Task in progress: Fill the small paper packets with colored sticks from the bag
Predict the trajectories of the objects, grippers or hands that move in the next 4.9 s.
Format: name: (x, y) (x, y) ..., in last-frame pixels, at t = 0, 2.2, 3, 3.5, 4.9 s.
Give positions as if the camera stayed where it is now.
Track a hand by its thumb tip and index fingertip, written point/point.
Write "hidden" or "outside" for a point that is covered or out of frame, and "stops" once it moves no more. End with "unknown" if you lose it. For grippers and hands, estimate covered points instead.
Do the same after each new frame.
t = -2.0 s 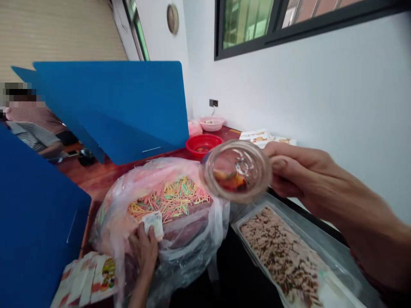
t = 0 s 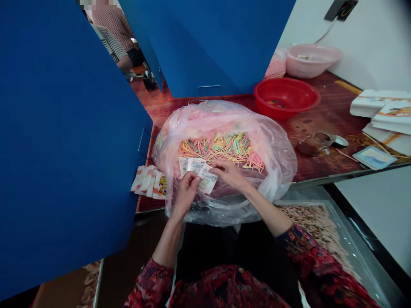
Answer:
stack of small white packets: (196, 174) (194, 168) stops
small printed packet: hidden hidden (224, 171) (221, 168) (216, 163)
left hand: (200, 177)/(198, 181) (186, 170)/(185, 170) (221, 169)/(219, 180) (218, 166)/(215, 177) (213, 162)/(214, 170)
right hand: (209, 169)/(212, 173) (235, 238)/(239, 240) (232, 159)/(235, 170) (253, 154)/(248, 154) (232, 165)/(229, 160)

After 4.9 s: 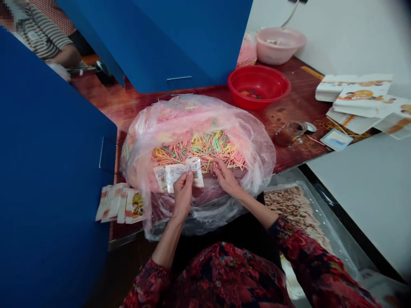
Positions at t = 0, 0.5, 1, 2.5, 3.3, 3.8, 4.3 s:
small printed packet: (195, 172) (194, 173) (195, 173) (208, 181) (200, 172) stops
small bunch of colored sticks: (216, 165) (228, 155) (230, 145) (208, 164) (203, 174) stops
left hand: (192, 172)/(195, 179) (191, 172)/(194, 180) (192, 172)/(195, 181) (207, 179)/(211, 186) (200, 174)/(204, 170) (203, 174)/(202, 173) (199, 174)/(197, 172)
right hand: (213, 169)/(210, 163) (226, 156)/(226, 154) (226, 144)/(231, 150) (208, 152)/(207, 157) (206, 167)/(211, 168) stops

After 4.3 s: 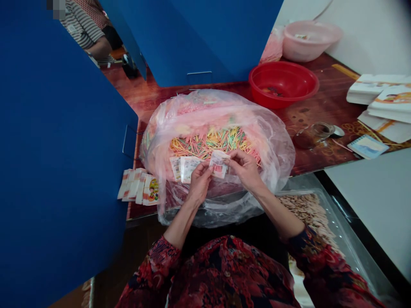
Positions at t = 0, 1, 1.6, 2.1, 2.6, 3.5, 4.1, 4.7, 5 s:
small printed packet: (219, 163) (220, 185) stops
small printed packet: hidden hidden hidden (209, 177) (206, 172) (204, 171) (199, 169) (222, 142) (202, 143)
small bunch of colored sticks: hidden hidden hidden hidden hidden hidden (229, 152) (224, 163) (231, 149)
left hand: (214, 167)/(212, 165) (191, 169)/(188, 166) (190, 167)/(189, 169) (202, 173)/(205, 177) (198, 170)/(201, 173) (196, 170)/(200, 174) (193, 168)/(197, 173) (219, 141)/(221, 146) (200, 144)/(203, 145)
right hand: (224, 160)/(229, 162) (219, 173)/(216, 170) (208, 166)/(207, 160) (213, 164)/(216, 172) (229, 156)/(225, 153) unknown

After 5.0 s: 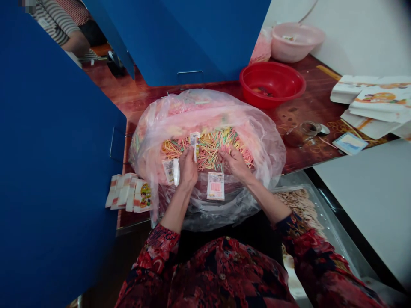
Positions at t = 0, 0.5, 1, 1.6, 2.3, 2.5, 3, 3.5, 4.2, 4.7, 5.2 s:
stack of small white packets: (172, 171) (172, 171) (172, 171) (172, 171) (172, 171) (172, 171) (172, 171) (172, 171) (182, 171) (181, 173) (179, 171)
small printed packet: (195, 145) (201, 158) (214, 171) (213, 172) (215, 171) (214, 170) (209, 166) (210, 167) (214, 187) (220, 189) (220, 189)
small bunch of colored sticks: (224, 151) (225, 157) (226, 151) (221, 154) (223, 152) (221, 154) (211, 168) (211, 169) hidden hidden hidden
left hand: (193, 146)/(196, 147) (199, 157)/(202, 159) (208, 169)/(211, 171) (208, 168)/(211, 170) (212, 168)/(215, 171) (210, 167)/(214, 170) (208, 165)/(207, 162) (209, 166)/(208, 164) (182, 173)/(178, 170) (181, 169)/(181, 171) (207, 171)/(208, 179)
right hand: (218, 153)/(221, 157) (222, 154)/(222, 156) (227, 137)/(229, 142) (222, 143)/(223, 146) (227, 139)/(228, 142) (224, 144)/(224, 147) (218, 150)/(213, 148) (218, 155)/(219, 161) (215, 174)/(213, 175) (200, 167)/(198, 163) (223, 159)/(228, 167)

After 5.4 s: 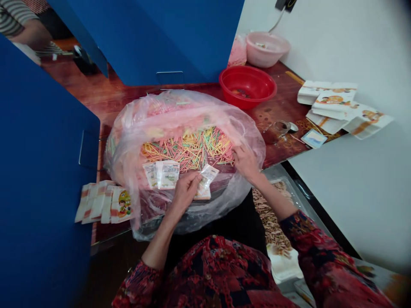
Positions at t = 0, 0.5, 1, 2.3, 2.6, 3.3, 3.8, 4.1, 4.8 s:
small printed packet: (207, 175) (208, 177) (202, 175) (184, 170) (186, 170) (183, 170) (180, 169) (181, 170) (194, 173)
small bunch of colored sticks: hidden hidden hidden hidden hidden (221, 140) (210, 148) (209, 157) (213, 155)
left hand: (201, 176)/(203, 182) (202, 177)/(206, 179) (198, 175)/(200, 181) (183, 169)/(187, 174) (185, 169)/(189, 174) (181, 169)/(185, 175) (181, 169)/(184, 175) (180, 169)/(185, 176) (191, 172)/(193, 176)
right hand: (234, 153)/(229, 153) (233, 155)/(228, 154) (228, 149)/(224, 150) (219, 155)/(218, 156) (217, 159)/(216, 159) (216, 138)/(218, 145) (206, 149)/(206, 141) (204, 153)/(204, 154) (213, 143)/(215, 145)

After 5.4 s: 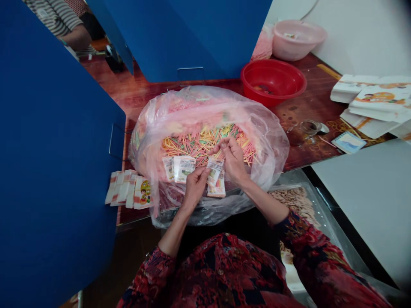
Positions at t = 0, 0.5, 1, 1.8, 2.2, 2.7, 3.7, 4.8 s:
small printed packet: (214, 171) (207, 161) (211, 168) (218, 185) stops
small printed packet: hidden hidden hidden hidden hidden (203, 174) (214, 174) (204, 142)
small bunch of colored sticks: (218, 155) (209, 165) (211, 173) (218, 183) hidden hidden hidden hidden
left hand: (211, 169)/(213, 172) (205, 165)/(206, 159) (210, 169)/(211, 168) (178, 166)/(176, 166) (172, 164)/(174, 161) (200, 168)/(201, 174) (211, 170)/(209, 179) (200, 140)/(207, 143)
right hand: (222, 142)/(219, 147) (209, 156)/(209, 152) (208, 158)/(209, 159) (222, 162)/(220, 162) (204, 162)/(200, 161) (201, 159)/(211, 167) (251, 145)/(244, 145) (209, 162)/(215, 163)

